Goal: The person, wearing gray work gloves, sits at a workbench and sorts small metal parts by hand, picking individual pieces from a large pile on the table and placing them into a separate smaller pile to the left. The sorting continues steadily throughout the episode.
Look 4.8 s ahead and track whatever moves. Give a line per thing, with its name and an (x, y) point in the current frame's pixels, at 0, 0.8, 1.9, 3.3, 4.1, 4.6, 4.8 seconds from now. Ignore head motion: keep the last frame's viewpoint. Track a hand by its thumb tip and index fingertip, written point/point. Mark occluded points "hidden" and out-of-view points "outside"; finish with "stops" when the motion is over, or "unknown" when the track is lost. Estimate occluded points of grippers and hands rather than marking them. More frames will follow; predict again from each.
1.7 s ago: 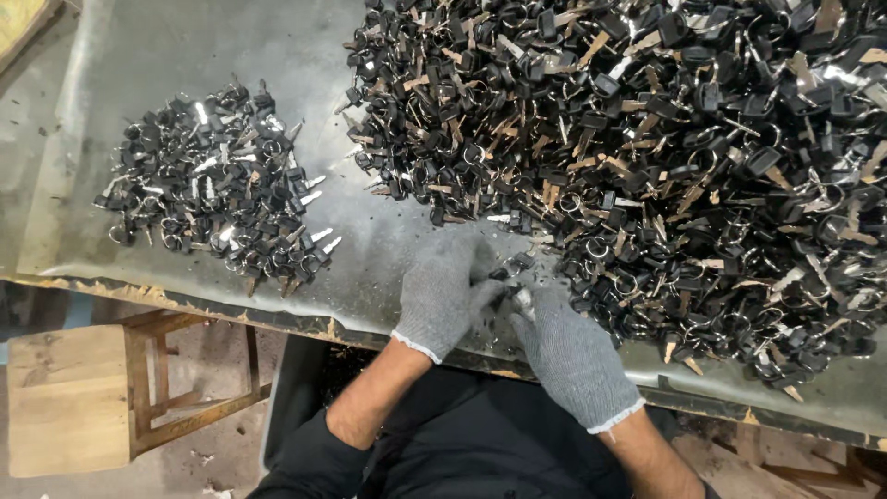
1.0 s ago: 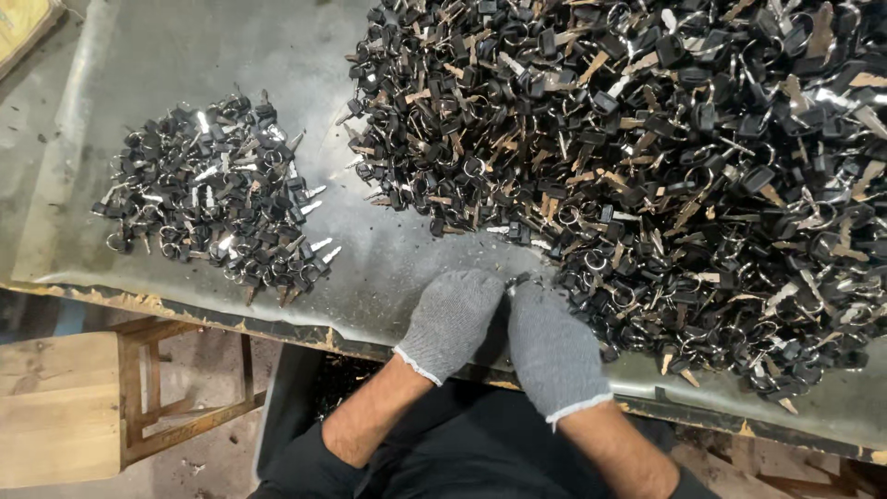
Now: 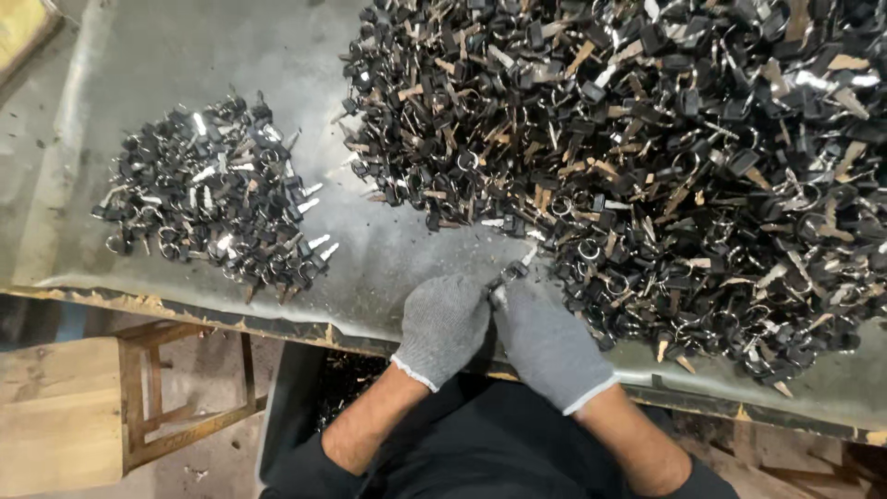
black-headed keys on a ring: (514, 270) (505, 262) (504, 261) (499, 290) (497, 277) (470, 272) (313, 236)
small metal hand tool: (499, 295) (526, 300) (528, 289) hidden (498, 299) (500, 288) (497, 332)
left hand: (484, 303)/(481, 293) (501, 281)/(493, 250) (490, 287)/(493, 266) (481, 297)/(480, 282) (481, 304)/(474, 294) (458, 287)/(446, 293) (379, 261)/(370, 259)
right hand: (502, 311)/(512, 297) (522, 320)/(543, 306) (524, 309)/(540, 300) (526, 325)/(531, 308) (516, 323)/(517, 300) (523, 313)/(521, 281) (496, 352)/(510, 320)

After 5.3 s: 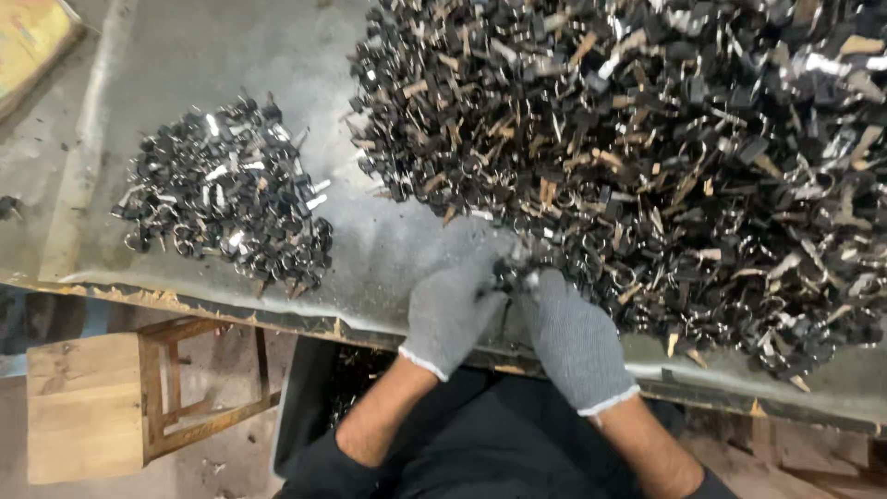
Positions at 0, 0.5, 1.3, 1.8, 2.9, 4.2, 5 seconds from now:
small metal hand tool: (531, 281) (520, 296) (527, 303) hidden hidden hidden hidden
left hand: (499, 299)/(497, 251) (491, 303)/(498, 262) (499, 295)/(504, 261) (491, 295)/(494, 283) (488, 301)/(499, 254) (487, 311)/(484, 308) (492, 305)/(483, 310)
right hand: (532, 303)/(545, 290) (517, 324)/(523, 290) (532, 327)/(544, 302) (526, 311)/(528, 300) (530, 303)/(537, 292) (530, 321)/(531, 287) (526, 314)/(539, 300)

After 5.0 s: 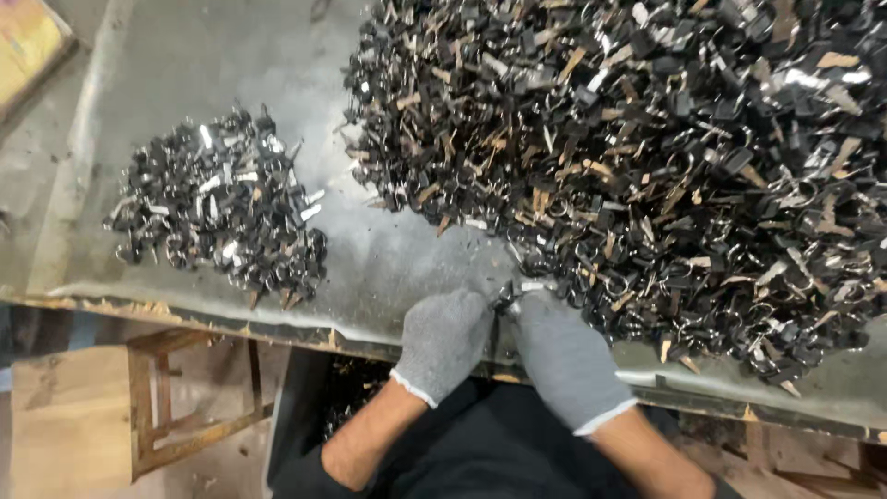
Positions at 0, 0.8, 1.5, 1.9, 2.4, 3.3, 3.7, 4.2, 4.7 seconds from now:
black-headed keys on a ring: (506, 292) (319, 219) stops
black-headed keys on a ring: hidden (524, 283) (493, 291) (472, 279) (494, 283) (498, 283) (496, 282) (493, 276) (491, 267)
small metal hand tool: hidden hidden (532, 302) (512, 311) (520, 304) (513, 306) (502, 295) (510, 295) (517, 296)
left hand: (487, 314)/(478, 320) (510, 307)/(511, 283) (476, 303)/(479, 277) (474, 304)/(480, 285) (486, 304)/(488, 290) (488, 295)/(484, 272) (487, 302)/(486, 278) (473, 283)/(498, 253) (490, 285)/(484, 264)
right hand: (521, 323)/(533, 309) (522, 348)/(534, 345) (527, 317)/(546, 292) (507, 326)/(516, 281) (516, 324)/(531, 295) (511, 329)/(523, 284) (518, 312)/(527, 298) (515, 300)/(523, 263) (518, 305)/(523, 294)

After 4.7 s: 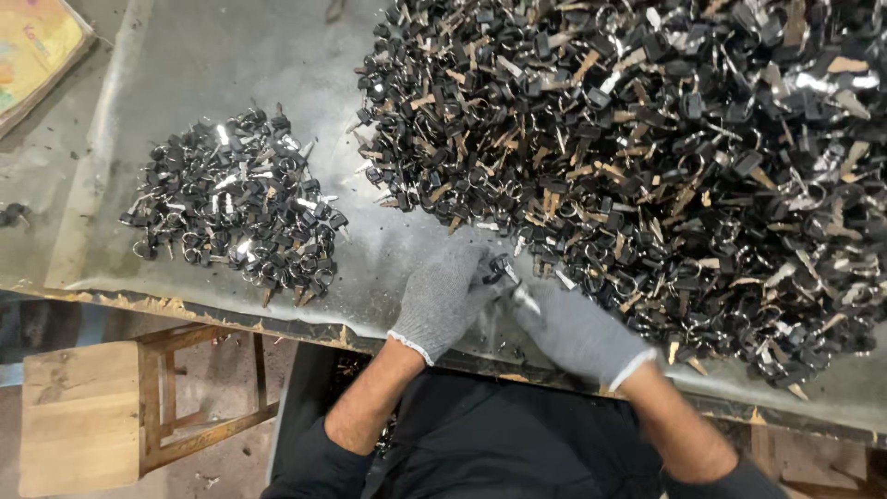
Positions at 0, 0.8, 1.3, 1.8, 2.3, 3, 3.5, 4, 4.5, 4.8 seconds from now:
black-headed keys on a ring: (499, 269) (503, 272) (511, 266) (507, 272) (512, 287) (512, 273) (338, 254) stops
black-headed keys on a ring: hidden hidden hidden hidden hidden hidden (526, 268) (503, 271) (505, 280) (503, 270)
small metal hand tool: (524, 298) (510, 294) (511, 288) (503, 296) (520, 298) (516, 290) (524, 303) (522, 286) (522, 297) (507, 293)
left hand: (498, 287)/(492, 266) (485, 290)/(497, 259) (488, 297)/(494, 265) (484, 299)/(496, 276) (487, 296)/(485, 271) (488, 301)/(482, 292) (514, 280)/(514, 243) (503, 290)/(499, 267) (502, 302)/(503, 285) (491, 300)/(494, 284)
right hand: (525, 307)/(530, 296) (518, 303)/(535, 301) (512, 309)/(529, 298) (518, 313)/(522, 295) (530, 318)/(544, 310) (521, 311)/(526, 301) (526, 321)/(538, 295) (529, 305)/(538, 294) (535, 326)/(535, 310) (515, 309)/(531, 300)

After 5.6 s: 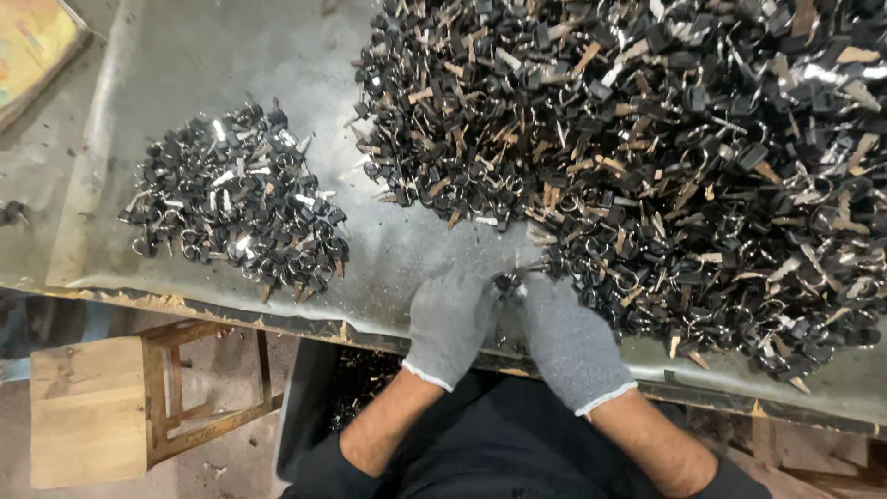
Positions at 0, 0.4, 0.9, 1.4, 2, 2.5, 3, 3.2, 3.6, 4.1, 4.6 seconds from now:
black-headed keys on a ring: (509, 281) (510, 277) (486, 280) (506, 270) (509, 270) (503, 265) (514, 257) (514, 260) (509, 258) (504, 274) (466, 263)
small metal hand tool: (521, 291) (515, 282) (508, 317) (514, 286) (514, 285) (514, 284) (514, 274) (509, 282) (501, 289) (511, 292) (521, 295)
left hand: (487, 290)/(488, 257) (488, 298)/(486, 290) (475, 287)/(494, 264) (493, 285)/(495, 261) (485, 281)/(506, 259) (493, 293)/(489, 286) (489, 286)/(509, 233) (488, 288)/(505, 237) (481, 294)/(497, 270) (490, 297)/(481, 301) (469, 287)/(465, 284)
right hand: (526, 306)/(534, 288) (515, 311)/(521, 303) (510, 334)/(519, 283) (509, 306)/(528, 283) (521, 296)/(533, 286) (517, 303)/(529, 295) (515, 304)/(530, 280) (525, 300)/(533, 287) (505, 306)/(516, 287) (527, 315)/(526, 274) (522, 321)/(528, 283)

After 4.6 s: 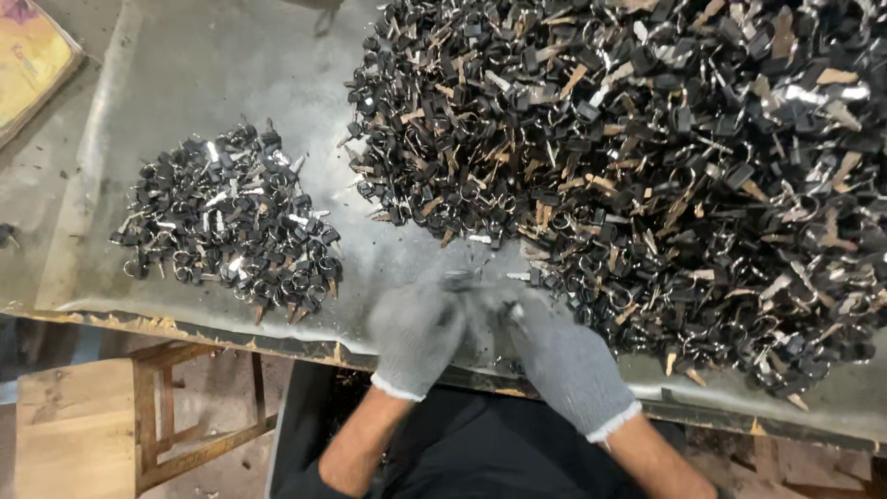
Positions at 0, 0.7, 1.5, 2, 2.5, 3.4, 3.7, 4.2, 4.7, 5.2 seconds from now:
black-headed keys on a ring: (460, 280) (318, 305) stops
black-headed keys on a ring: hidden (486, 283) (503, 287) (501, 290) (505, 285) (501, 270) (504, 283) (501, 296) (507, 277) (326, 235)
small metal hand tool: (516, 312) (519, 313) (506, 305) (508, 305) (523, 298) (514, 308) (511, 312) (510, 307) (525, 297) (541, 290)
left hand: (463, 305)/(460, 301) (489, 308)/(487, 293) (487, 308)/(492, 300) (486, 314)/(492, 294) (485, 310)/(490, 286) (481, 306)/(499, 284) (484, 312)/(485, 290) (487, 319)/(489, 295) (504, 323)/(488, 323) (497, 294)/(490, 278)
right hand: (517, 338)/(522, 299) (527, 342)/(525, 323) (513, 317)/(521, 303) (504, 335)/(515, 314) (523, 313)/(534, 297) (515, 323)/(527, 310) (523, 337)/(525, 295) (522, 320)/(532, 283) (518, 323)/(540, 311) (534, 308)/(557, 303)

